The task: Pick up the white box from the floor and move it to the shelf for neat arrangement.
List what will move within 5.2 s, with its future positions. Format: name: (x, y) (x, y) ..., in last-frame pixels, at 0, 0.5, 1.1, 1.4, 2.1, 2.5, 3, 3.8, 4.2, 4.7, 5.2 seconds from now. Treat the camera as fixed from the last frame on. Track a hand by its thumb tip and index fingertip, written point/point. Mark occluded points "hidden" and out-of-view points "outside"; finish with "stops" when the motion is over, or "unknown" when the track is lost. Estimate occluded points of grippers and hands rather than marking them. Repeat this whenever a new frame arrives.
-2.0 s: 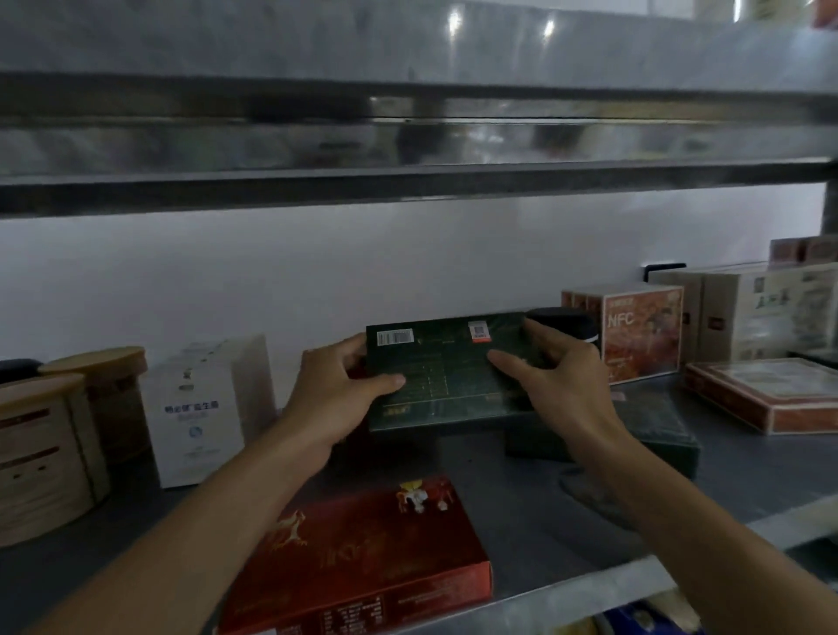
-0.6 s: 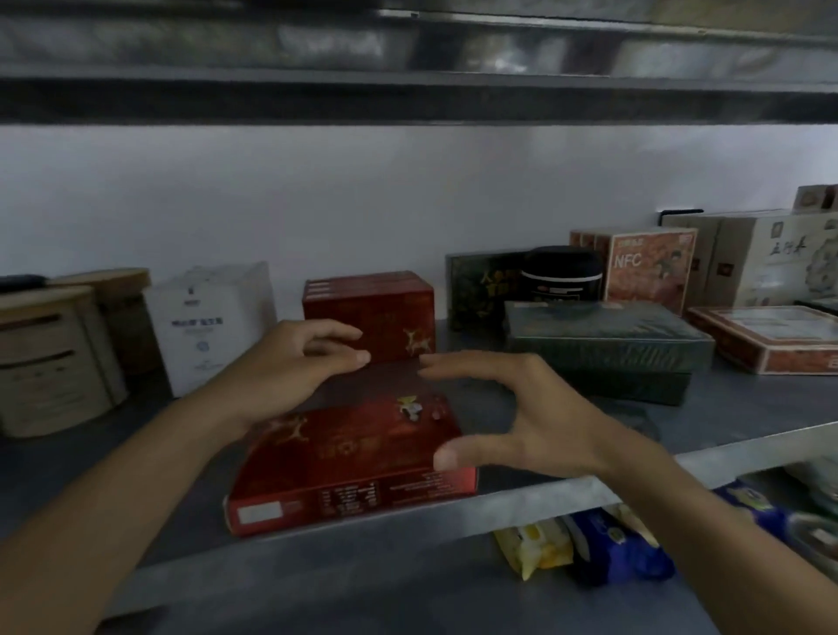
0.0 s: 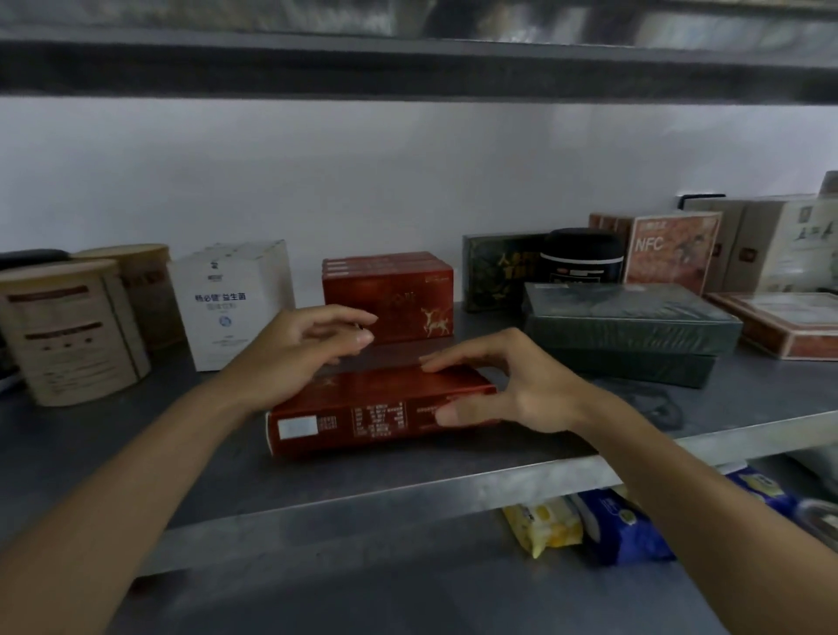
red box with gold deer: (380, 406) (386, 344) (397, 321) (399, 318) (394, 318) (398, 315) (378, 321) stops
black jar with black lid: (581, 261) (581, 261) (581, 261) (581, 261) (581, 261) (581, 261) (581, 261) (591, 263) (607, 238) (775, 213) outside
left hand: (378, 333)/(385, 320) (356, 342)/(336, 290) (374, 326)/(315, 250) (376, 320)/(342, 259) (367, 312)/(335, 264) (371, 277)/(350, 241) (524, 227)/(504, 218) (648, 266)/(575, 226) (664, 231)/(594, 191) (837, 195)/(749, 137) outside
right hand: (435, 419)/(420, 369) (431, 286)/(431, 300) (431, 335)/(450, 293) (434, 330)/(449, 290) (438, 326)/(458, 277) (426, 307)/(446, 249) (605, 249)/(631, 228) (739, 240)/(740, 230) (737, 251)/(743, 235) outside outside

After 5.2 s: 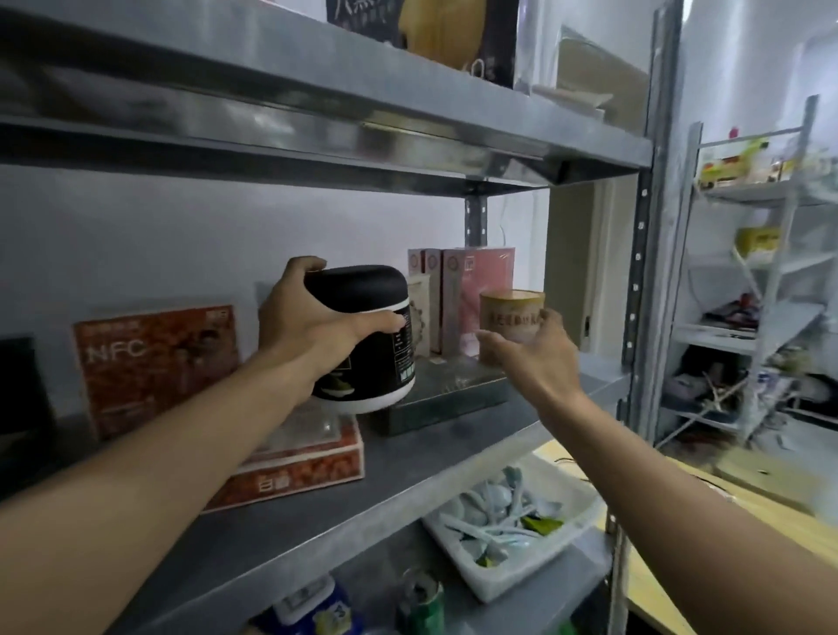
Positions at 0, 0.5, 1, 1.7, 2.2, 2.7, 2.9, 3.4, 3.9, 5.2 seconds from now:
black jar with black lid: (360, 338) (414, 336) (398, 322) hidden hidden hidden hidden hidden hidden hidden
beige can with yellow lid: (511, 325) (515, 331) (542, 294) outside hidden hidden hidden hidden hidden hidden
left hand: (399, 312)/(328, 256) (449, 318)/(374, 270) (437, 296)/(351, 242) unknown
right hand: (480, 332)/(523, 317) (482, 330)/(527, 306) (504, 305)/(563, 264) unknown

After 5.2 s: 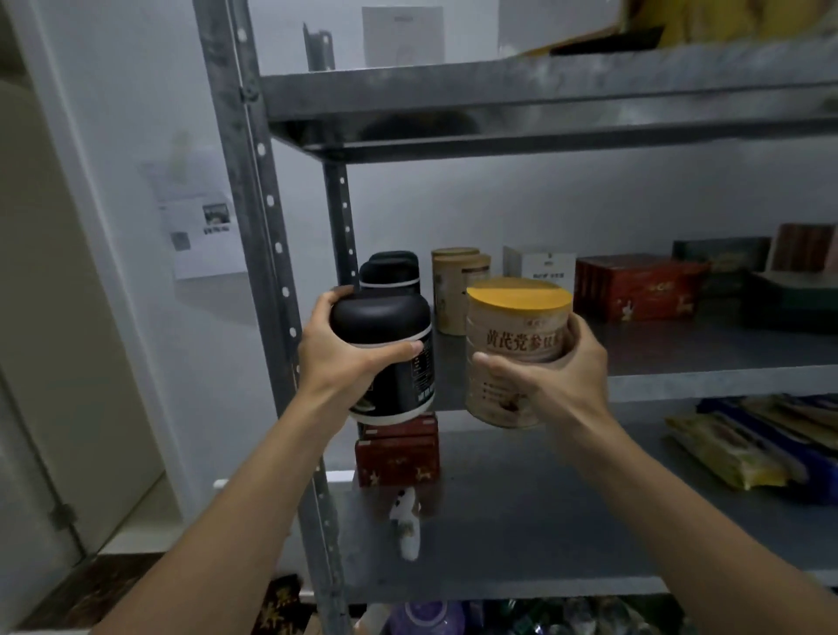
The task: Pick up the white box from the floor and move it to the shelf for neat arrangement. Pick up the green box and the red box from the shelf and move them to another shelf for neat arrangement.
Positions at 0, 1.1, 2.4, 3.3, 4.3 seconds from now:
black jar with black lid: (385, 356) (389, 310) (391, 312) (392, 321) hidden
beige can with yellow lid: (516, 351) (464, 306) (467, 309) (467, 318) hidden
left hand: (419, 345)/(359, 283) (408, 312)/(360, 268) (413, 326)/(361, 271) (431, 397)/(413, 373) outside
right hand: (477, 358)/(534, 306) (446, 316)/(481, 293) (446, 323)/(485, 297) (530, 395)/(550, 376) outside

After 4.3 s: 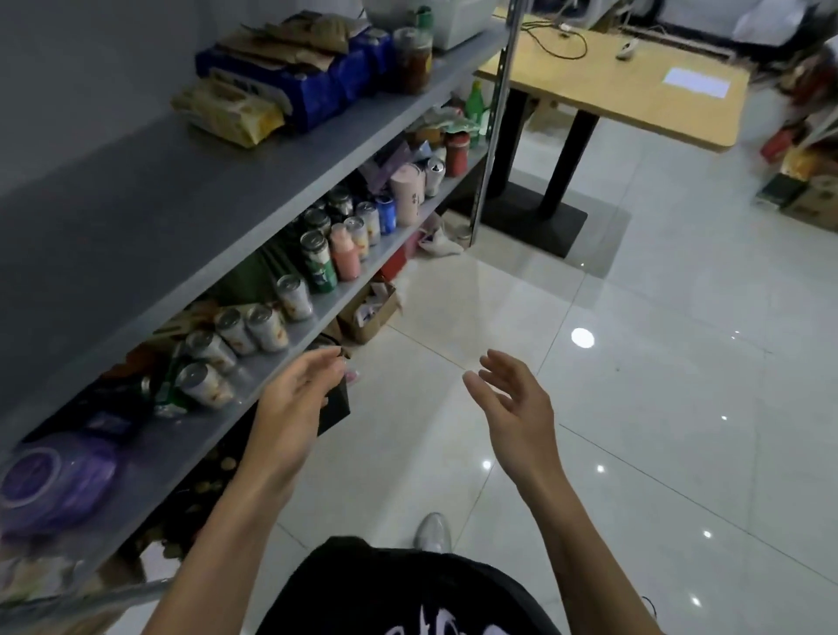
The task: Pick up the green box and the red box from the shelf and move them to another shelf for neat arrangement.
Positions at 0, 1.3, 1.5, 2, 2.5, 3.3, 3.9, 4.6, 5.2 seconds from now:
left hand: (338, 361)/(346, 347) (510, 99)/(510, 96) (523, 70)/(519, 70) outside outside outside outside outside outside
right hand: (466, 373)/(483, 348) (569, 91)/(572, 90) (566, 49)/(565, 48) outside outside outside outside outside outside

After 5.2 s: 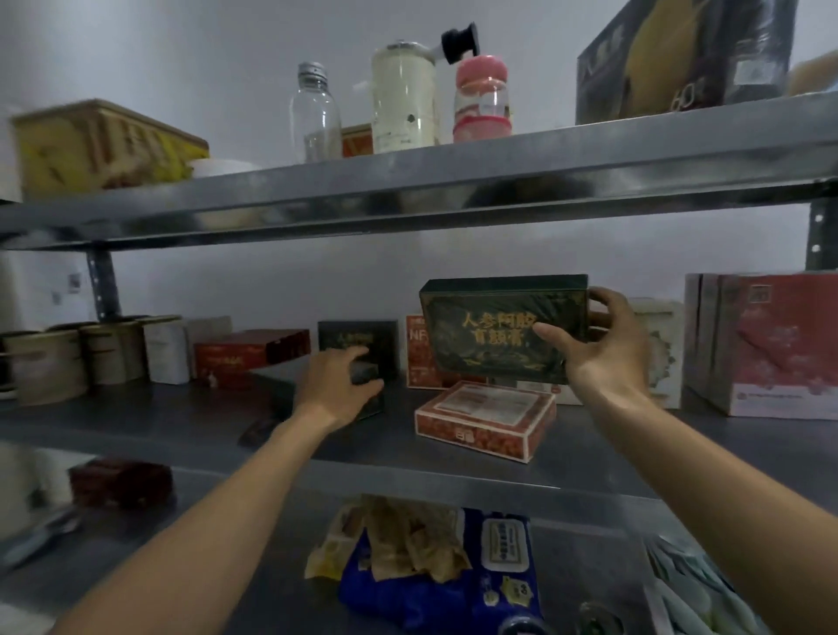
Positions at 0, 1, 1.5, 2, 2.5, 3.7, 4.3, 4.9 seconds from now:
dark green box with gold lettering: (291, 378) (291, 378) (300, 377) (297, 380) (298, 380) (289, 345) (319, 340) (314, 340)
dark green box with gold lettering: (504, 329) (352, 313) (343, 335) (350, 347) (347, 347) (340, 325) stops
left hand: (384, 377)/(367, 346) (302, 379)/(331, 365) (274, 388)/(304, 363) (276, 387)/(305, 362) (275, 387)/(305, 363) (285, 336)/(292, 334) (304, 360)/(309, 330) (288, 398)/(294, 326)
right hand: (536, 318)/(577, 289) (368, 305)/(394, 287) (358, 331)/(382, 318) (361, 351)/(389, 348) (358, 350)/(389, 343) (311, 323)/(327, 337) (342, 344)/(359, 327) (342, 338)/(362, 324)

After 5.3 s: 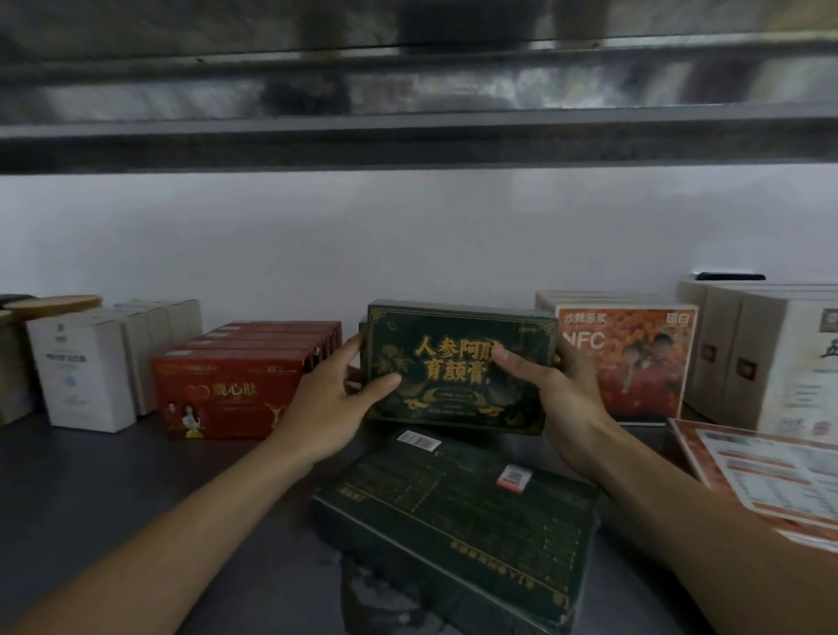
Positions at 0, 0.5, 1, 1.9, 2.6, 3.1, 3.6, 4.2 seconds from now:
dark green box with gold lettering: (458, 367) (432, 383) (431, 376) (433, 373) (439, 383) stops
dark green box with gold lettering: (456, 526) (456, 526) (456, 526) (456, 526) (456, 526) (445, 521) (445, 467) (429, 395)
left hand: (399, 373)/(391, 329) (380, 397)/(368, 355) (388, 407)/(380, 374) (392, 400)/(377, 373) (383, 403)/(371, 392) (343, 552)/(412, 453) (361, 452)/(390, 413) (362, 408)/(367, 386)
right hand: (496, 354)/(506, 334) (459, 372)/(480, 362) (464, 414)/(487, 347) (466, 405)/(495, 346) (491, 377)/(522, 344) (576, 611)/(447, 489) (563, 547)/(454, 457) (525, 359)/(488, 389)

